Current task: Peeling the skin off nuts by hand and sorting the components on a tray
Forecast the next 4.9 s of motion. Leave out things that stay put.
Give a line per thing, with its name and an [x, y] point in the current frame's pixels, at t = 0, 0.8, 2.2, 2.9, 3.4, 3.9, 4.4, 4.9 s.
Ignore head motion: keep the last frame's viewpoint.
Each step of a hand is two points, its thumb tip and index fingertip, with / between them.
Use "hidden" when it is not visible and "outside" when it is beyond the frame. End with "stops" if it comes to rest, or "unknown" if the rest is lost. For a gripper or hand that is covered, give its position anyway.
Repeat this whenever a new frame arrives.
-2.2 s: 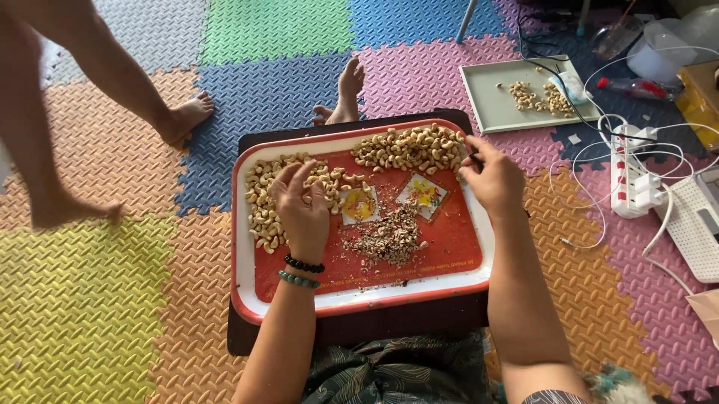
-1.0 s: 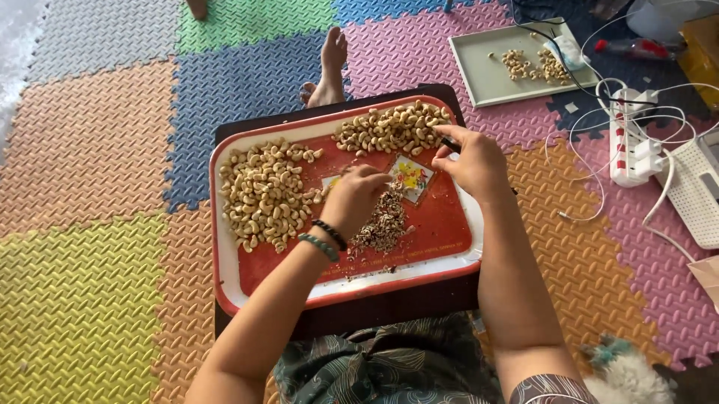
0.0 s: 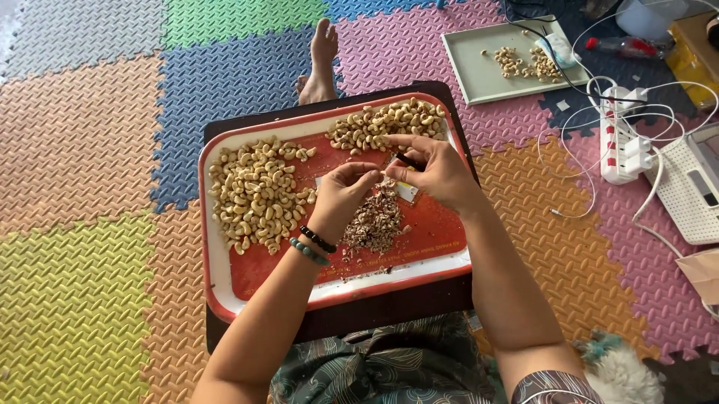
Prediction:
small black-handled peeling knife: [411, 163] [391, 179] hidden [443, 141] [429, 147] [420, 151] [402, 158] [396, 161]
small cashew piece: [382, 172] [354, 162] hidden hidden hidden hidden hidden hidden
left hand: [377, 173]/[376, 165] [354, 169]/[351, 153] [352, 177]/[352, 168] [361, 179]/[366, 169] [353, 178]/[359, 168] [358, 178]/[364, 167] [348, 166]/[350, 162] [364, 174]/[370, 154]
right hand: [386, 174]/[385, 139] [368, 175]/[358, 154] [383, 163]/[373, 154] [429, 146]/[425, 120] [423, 152]/[410, 125] [411, 160]/[400, 128] [376, 165]/[372, 121] [371, 167]/[376, 130]

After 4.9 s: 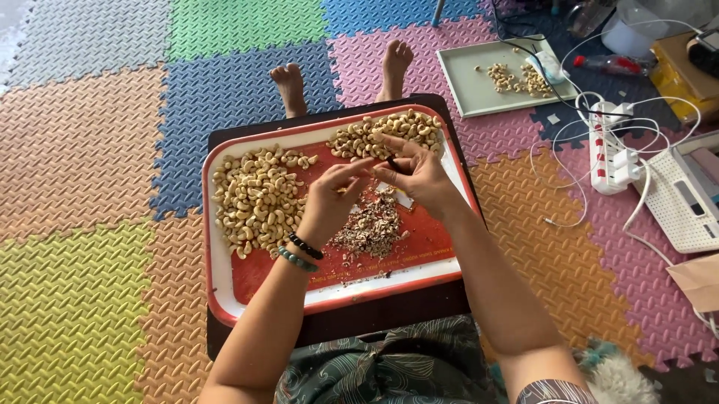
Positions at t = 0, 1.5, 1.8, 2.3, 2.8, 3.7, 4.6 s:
small black-handled peeling knife: [397, 166] [388, 177] [387, 182] [387, 183] [387, 185] [389, 181] [393, 181]
cashew nut: [370, 171] [357, 166] stops
left hand: [366, 179]/[371, 160] [358, 177]/[352, 162] [360, 178]/[353, 169] [358, 177]/[352, 169] [358, 176]/[353, 168] [357, 175]/[352, 165] [355, 175]/[353, 160]
right hand: [372, 172]/[376, 137] [364, 172]/[358, 155] [360, 174]/[352, 161] [360, 175]/[352, 164] [362, 176]/[353, 166] [368, 170]/[359, 161] [367, 173]/[360, 164]

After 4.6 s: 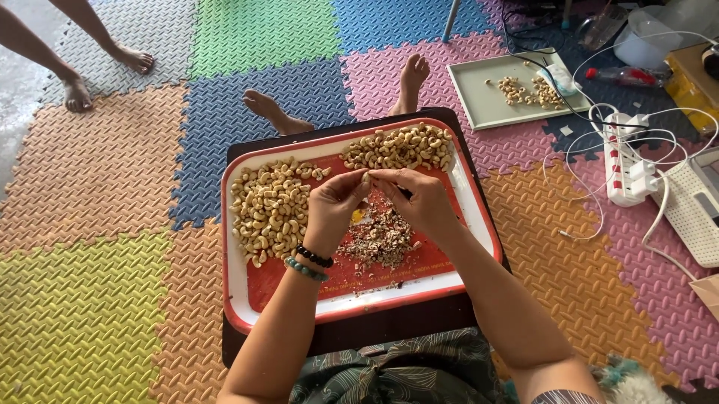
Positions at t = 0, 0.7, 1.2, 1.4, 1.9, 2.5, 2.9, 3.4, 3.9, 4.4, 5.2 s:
small black-handled peeling knife: [403, 191] [398, 194] [398, 195] [398, 196] [400, 193] [404, 190] [401, 192] [404, 190] [404, 191] [403, 196] [426, 166]
left hand: [366, 184]/[364, 171] [366, 188]/[361, 171] [366, 187]/[362, 171] [367, 188]/[363, 174] [368, 186]/[365, 173] [352, 177]/[354, 161] [363, 185]/[362, 169] [365, 185]/[360, 164] [367, 184]/[355, 158] [367, 186]/[356, 160] [373, 193]/[389, 187]
right hand: [379, 183]/[371, 174] [375, 190]/[367, 176] [375, 191]/[367, 178] [373, 186]/[366, 177] [374, 187]/[368, 177] [376, 181]/[370, 172] [373, 184]/[367, 171] [378, 180]/[369, 171] [376, 183]/[370, 170] [380, 183]/[372, 174] [420, 169]/[412, 136]

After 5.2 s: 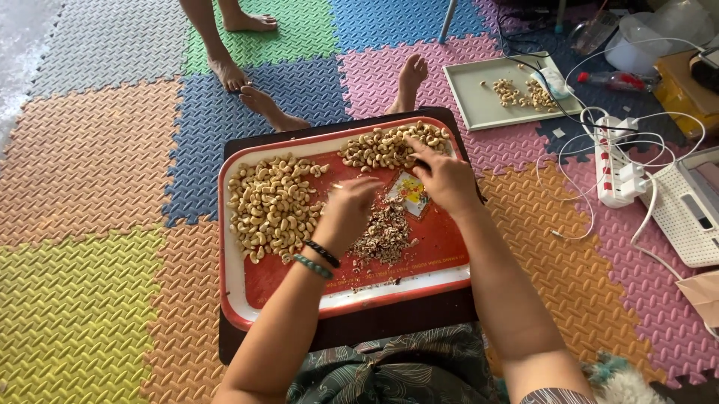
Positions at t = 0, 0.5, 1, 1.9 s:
small black-handled peeling knife: [424, 165] [415, 174] [397, 185] [402, 189]
cashew nut: hidden [390, 181] [375, 190] [369, 175]
left hand: [371, 192]/[386, 186] [379, 192]/[376, 165] [373, 188]/[373, 178] [367, 186]/[367, 173]
right hand: [417, 169]/[410, 135] [391, 180]/[390, 142] [378, 196]/[373, 162] [383, 187]/[372, 167]

